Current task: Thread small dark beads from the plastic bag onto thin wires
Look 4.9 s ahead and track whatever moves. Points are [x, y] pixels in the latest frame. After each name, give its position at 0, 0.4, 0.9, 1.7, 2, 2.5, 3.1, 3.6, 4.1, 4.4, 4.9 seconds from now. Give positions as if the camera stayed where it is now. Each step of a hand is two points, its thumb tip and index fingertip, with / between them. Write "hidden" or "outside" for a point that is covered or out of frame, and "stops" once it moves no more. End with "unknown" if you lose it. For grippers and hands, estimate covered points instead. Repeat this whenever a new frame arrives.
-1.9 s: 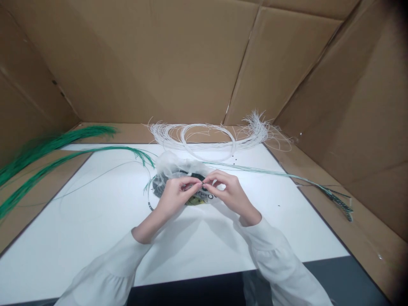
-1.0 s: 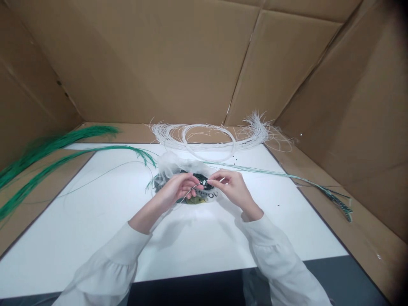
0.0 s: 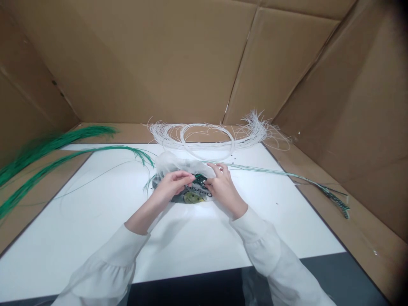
right hand: [208, 184]/[205, 186] [207, 185]/[205, 188] [207, 177]/[207, 177] [208, 181]/[211, 173] [208, 178]/[207, 172] [209, 177]/[209, 174] stops

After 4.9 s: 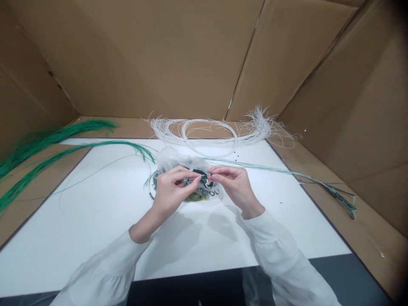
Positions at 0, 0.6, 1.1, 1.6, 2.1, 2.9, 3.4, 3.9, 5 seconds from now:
right hand: [211, 178]/[212, 174] [209, 180]/[205, 178] [210, 178]/[212, 169] [209, 179]/[212, 171] [210, 179]/[213, 171] [209, 177]/[211, 172] [209, 178]/[212, 172] [209, 178]/[211, 173] [207, 179]/[205, 179]

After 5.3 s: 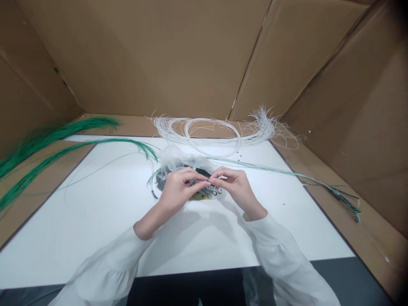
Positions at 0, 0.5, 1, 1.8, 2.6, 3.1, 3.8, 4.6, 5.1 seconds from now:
thin pale green wire: [208, 181] [200, 181] [203, 180] [200, 179] [203, 177] [201, 175] [200, 170] [204, 172] [206, 173]
left hand: [208, 183]/[208, 182] [197, 167]/[200, 178] [202, 184]/[201, 188] [194, 189]/[195, 190] [205, 178]/[203, 184] [203, 176]/[200, 181] [200, 172]/[200, 176] [203, 175]/[204, 176] [203, 176]/[204, 177]
right hand: [210, 180]/[211, 183] [212, 174]/[215, 177] [212, 173]/[215, 176] [212, 173]/[215, 176] [209, 175]/[205, 175] [211, 180]/[207, 181] [208, 175]/[209, 177] [214, 172]/[213, 168] [214, 174]/[214, 170]

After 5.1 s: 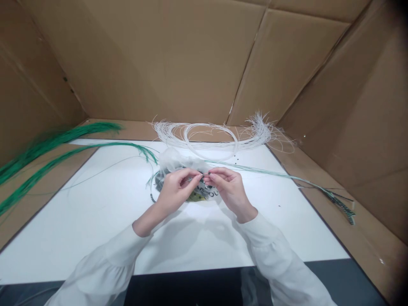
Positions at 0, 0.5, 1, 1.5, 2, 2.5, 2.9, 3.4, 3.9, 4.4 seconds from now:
left hand: [200, 178]/[201, 179] [199, 177]/[201, 179] [202, 180]/[202, 181] [201, 179]/[202, 181] [200, 178]/[202, 180] [202, 181]/[204, 182] [202, 181]/[204, 182] [201, 179]/[202, 170] [201, 182]/[200, 179] [198, 178]/[199, 177]
right hand: [210, 176]/[210, 172] [210, 176]/[209, 173] [210, 178]/[208, 175] [210, 177]/[209, 175] [208, 178]/[207, 175] [207, 179]/[204, 177] [207, 179]/[204, 177] [205, 180]/[205, 179] [207, 178]/[206, 174] [211, 174]/[209, 173]

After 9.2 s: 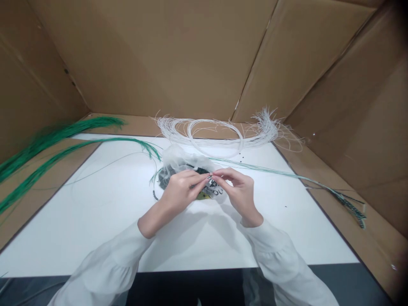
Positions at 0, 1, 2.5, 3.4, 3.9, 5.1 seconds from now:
thin pale green wire: [209, 175] [209, 176] [209, 178] [198, 169] [204, 174] [207, 174]
left hand: [207, 181]/[212, 177] [208, 180]/[212, 179] [207, 182]/[210, 179] [197, 170]/[197, 173] [204, 175]/[204, 177] [206, 176]/[205, 176]

